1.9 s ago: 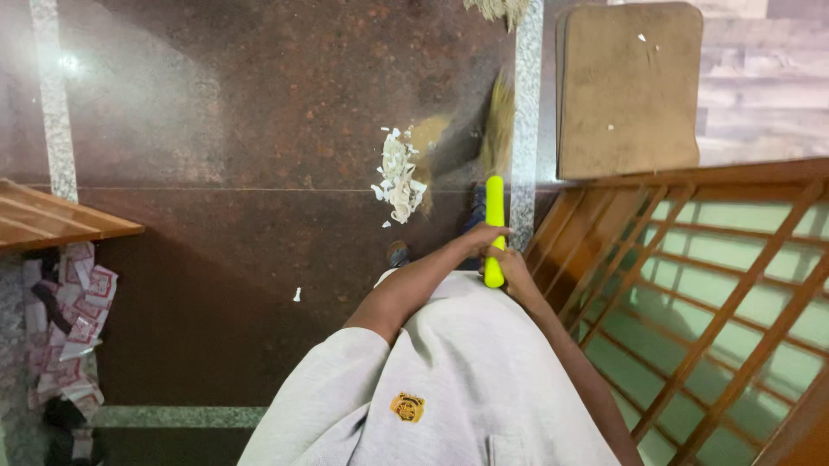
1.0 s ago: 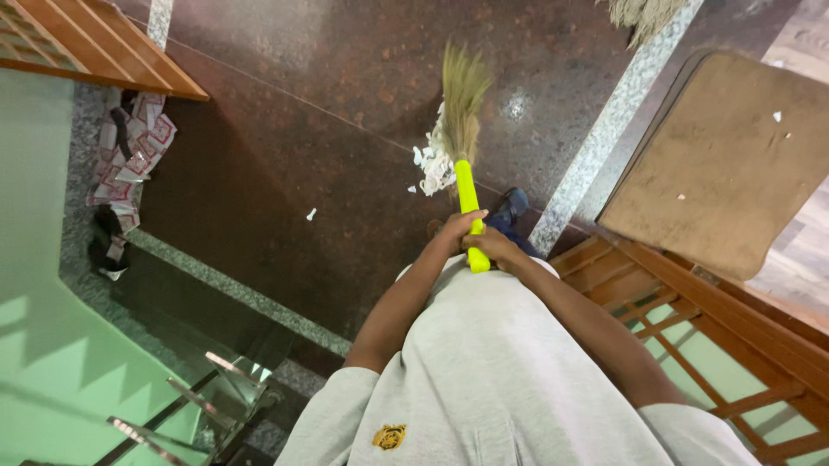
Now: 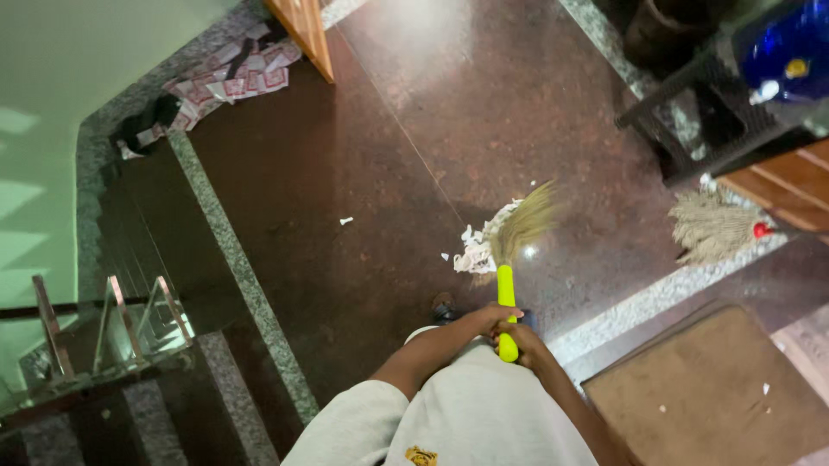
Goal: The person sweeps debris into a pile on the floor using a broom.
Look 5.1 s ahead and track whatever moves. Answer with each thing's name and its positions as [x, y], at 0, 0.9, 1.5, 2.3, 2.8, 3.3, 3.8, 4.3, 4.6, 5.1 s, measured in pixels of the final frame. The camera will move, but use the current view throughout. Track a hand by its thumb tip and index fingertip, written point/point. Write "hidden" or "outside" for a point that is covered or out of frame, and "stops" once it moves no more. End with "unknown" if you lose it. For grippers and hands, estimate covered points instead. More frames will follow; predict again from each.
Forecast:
grass broom with neon yellow handle: [504, 268] [508, 308] [467, 272] [476, 294] [495, 259] [554, 286] [558, 245] [647, 233] [669, 278] [619, 215]
pile of white paper scraps and dust: [482, 246] [459, 238] [449, 237] [442, 222] [462, 220] [462, 220] [529, 221] [466, 221] stops
left hand: [529, 311]/[522, 319] [519, 360]/[515, 365] [492, 324]/[486, 329] [498, 341]/[493, 345] [518, 330]/[514, 331] [560, 326]/[553, 331] [586, 290]/[575, 304] [646, 306]/[634, 308] [664, 342]/[648, 346] [643, 271]/[633, 278]
right hand: [492, 322]/[490, 328] [486, 358]/[482, 363] [468, 341]/[466, 344] [468, 351]/[466, 354] [486, 348]/[485, 347] [527, 325]/[522, 327] [562, 310]/[556, 312] [615, 326]/[611, 323] [612, 336]/[612, 337] [612, 287]/[609, 287]

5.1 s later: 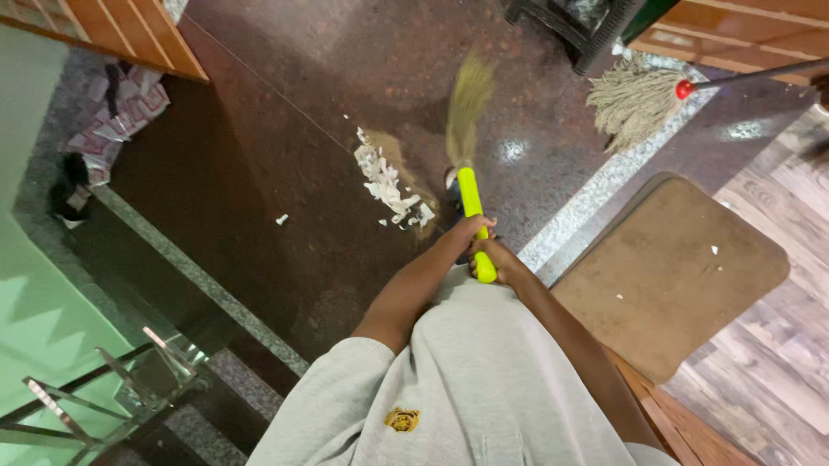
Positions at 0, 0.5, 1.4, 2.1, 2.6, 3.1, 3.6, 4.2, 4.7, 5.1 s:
grass broom with neon yellow handle: [465, 170] [495, 123] [498, 133] [538, 153] [556, 152] [570, 150] [574, 152] [494, 137] [561, 130] [537, 167]
left hand: [504, 217]/[499, 225] [532, 184]/[523, 192] [545, 167]/[539, 185] [581, 175]/[574, 196] [594, 190]/[590, 204] [594, 208]/[584, 209] [587, 216]/[576, 216] [556, 181]/[552, 188] [606, 205]/[605, 212] [591, 208]/[588, 216]
right hand: [471, 247]/[470, 248] [495, 215]/[496, 217] [513, 189]/[509, 194] [554, 205]/[547, 213] [572, 206]/[564, 206] [562, 228]/[560, 225] [550, 230]/[546, 235] [532, 214]/[530, 216] [563, 218]/[562, 219] [551, 220]/[548, 222]

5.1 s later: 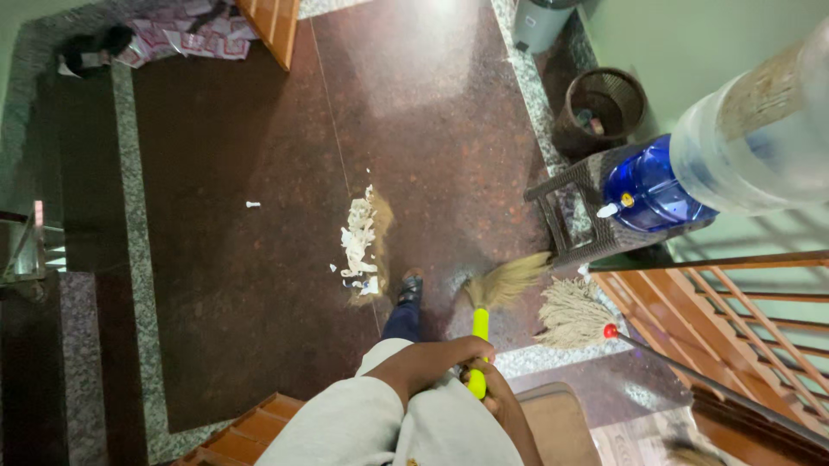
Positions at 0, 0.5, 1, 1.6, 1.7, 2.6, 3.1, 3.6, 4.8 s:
grass broom with neon yellow handle: [481, 309] [490, 283] [494, 329] [480, 282] [491, 281] [436, 259] [478, 282] [418, 257] [455, 206]
left hand: [498, 369]/[493, 374] [515, 353]/[507, 351] [509, 388]/[502, 388] [506, 342]/[502, 345] [511, 346]/[505, 348] [474, 315]/[469, 319] [484, 337]/[482, 342] [454, 306]/[451, 315] [485, 247]/[481, 254]
right hand: [465, 357]/[462, 357] [492, 361]/[490, 361] [477, 375]/[471, 374] [479, 363]/[477, 363] [480, 359]/[478, 359] [454, 337]/[452, 339] [451, 341]/[449, 345] [421, 316]/[420, 320] [463, 260]/[458, 263]

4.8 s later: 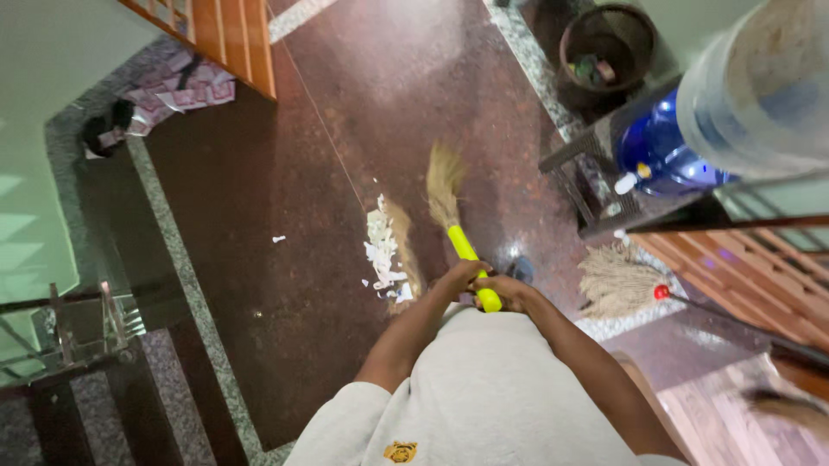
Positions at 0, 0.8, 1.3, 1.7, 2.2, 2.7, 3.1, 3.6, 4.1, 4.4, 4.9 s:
grass broom with neon yellow handle: [455, 228] [508, 222] [485, 190] [534, 182] [465, 184] [496, 135] [487, 168] [445, 183] [421, 328] [462, 381] [460, 388]
left hand: [494, 264]/[493, 270] [538, 248]/[535, 255] [532, 231]/[522, 238] [550, 236]/[544, 239] [510, 222]/[504, 231] [540, 197]/[536, 200] [537, 185]/[532, 198] [508, 205]/[496, 218] [463, 274]/[481, 273] [475, 302]/[489, 299] [466, 331]/[470, 325]
right hand: [473, 285]/[469, 287] [504, 266]/[499, 276] [521, 251]/[517, 259] [522, 253]/[515, 254] [493, 238]/[493, 244] [510, 207]/[508, 211] [514, 201]/[512, 206] [509, 232]/[512, 237] [502, 288]/[506, 288] [502, 332]/[506, 327] [485, 343]/[492, 337]

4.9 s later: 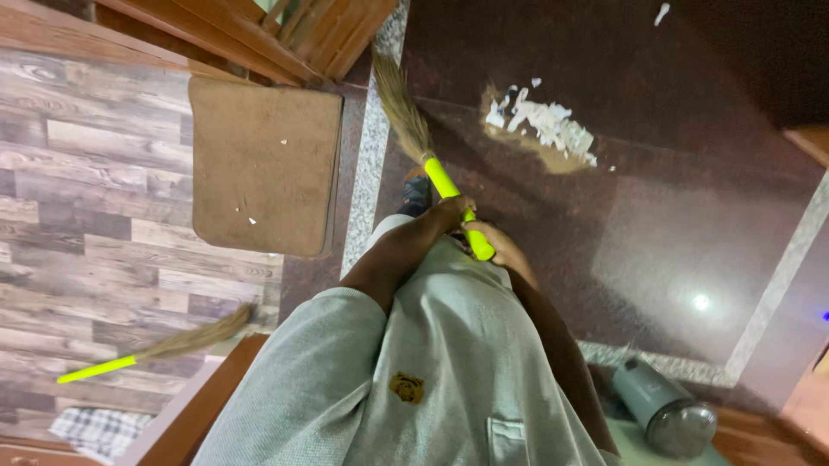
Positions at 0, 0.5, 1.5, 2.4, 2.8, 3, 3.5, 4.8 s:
grass broom with neon yellow handle: [431, 160] [410, 162] [483, 145] [523, 171] [578, 153] [561, 149] [548, 194] [558, 192]
pile of white paper scraps and dust: [544, 127] [544, 127] [544, 127] [544, 127] [573, 138] stops
left hand: [476, 205]/[475, 209] [462, 192]/[468, 199] [509, 207]/[506, 212] [566, 226]/[549, 244] [597, 202]/[582, 222] [578, 200]/[565, 215] [585, 236]/[576, 252] [588, 229]/[581, 238]
right hand: [467, 226]/[463, 231] [457, 230]/[456, 233] [484, 222]/[478, 225] [546, 235]/[535, 239] [564, 224]/[559, 227] [546, 230]/[541, 232] [564, 248]/[556, 250] [565, 245]/[558, 244]

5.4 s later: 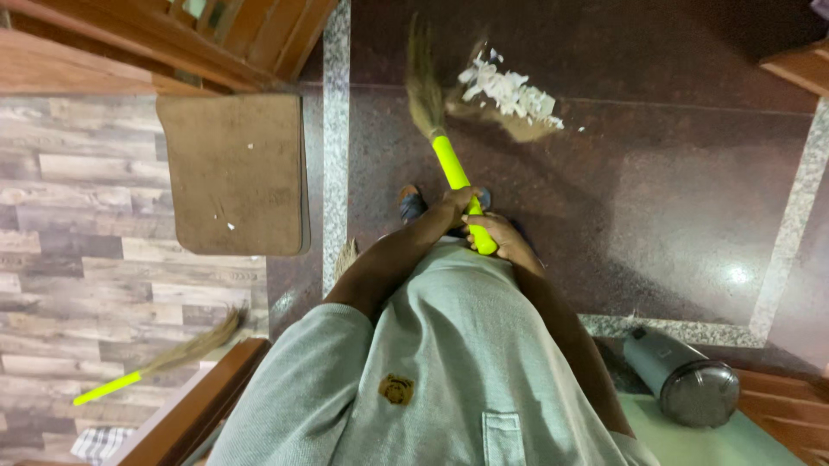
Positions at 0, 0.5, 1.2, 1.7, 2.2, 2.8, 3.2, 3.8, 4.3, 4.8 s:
grass broom with neon yellow handle: [439, 138] [460, 166] [544, 100] [490, 159] [520, 120] [443, 133] [495, 113] [532, 36] [453, 54] outside
pile of white paper scraps and dust: [510, 97] [510, 97] [552, 84] [549, 76] [544, 84] [524, 83] stops
left hand: [485, 190]/[484, 198] [517, 198]/[514, 212] [569, 168]/[564, 176] [540, 195]/[540, 209] [554, 182]/[550, 192] [486, 191]/[483, 200] [538, 167]/[534, 179] [541, 110]/[533, 114] [487, 99]/[484, 114] [476, 34]/[478, 49]
right hand: [464, 221]/[466, 223] [506, 213]/[501, 219] [556, 192]/[552, 192] [537, 216]/[524, 217] [523, 202]/[522, 206] [473, 213]/[472, 215] [525, 181]/[516, 186] [519, 136]/[513, 140] [481, 121]/[474, 131] [458, 57]/[450, 72]

